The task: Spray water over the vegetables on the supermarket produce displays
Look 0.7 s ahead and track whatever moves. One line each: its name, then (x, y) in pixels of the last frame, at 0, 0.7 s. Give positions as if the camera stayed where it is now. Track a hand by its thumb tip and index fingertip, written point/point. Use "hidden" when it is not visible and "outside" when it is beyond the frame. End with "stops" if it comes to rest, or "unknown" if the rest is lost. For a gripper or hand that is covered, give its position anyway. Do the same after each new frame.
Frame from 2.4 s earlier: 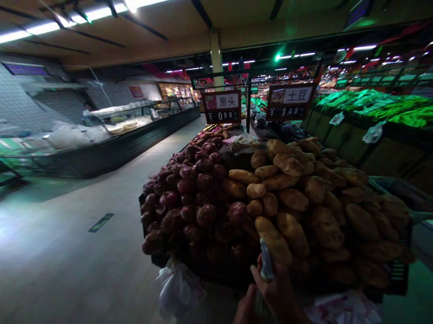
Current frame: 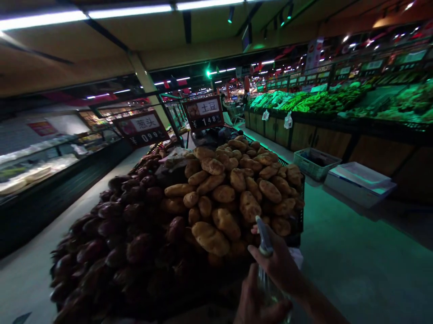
clear spray bottle: (268, 265) (216, 184)
right hand: (252, 246)/(254, 233) (204, 171)/(206, 169)

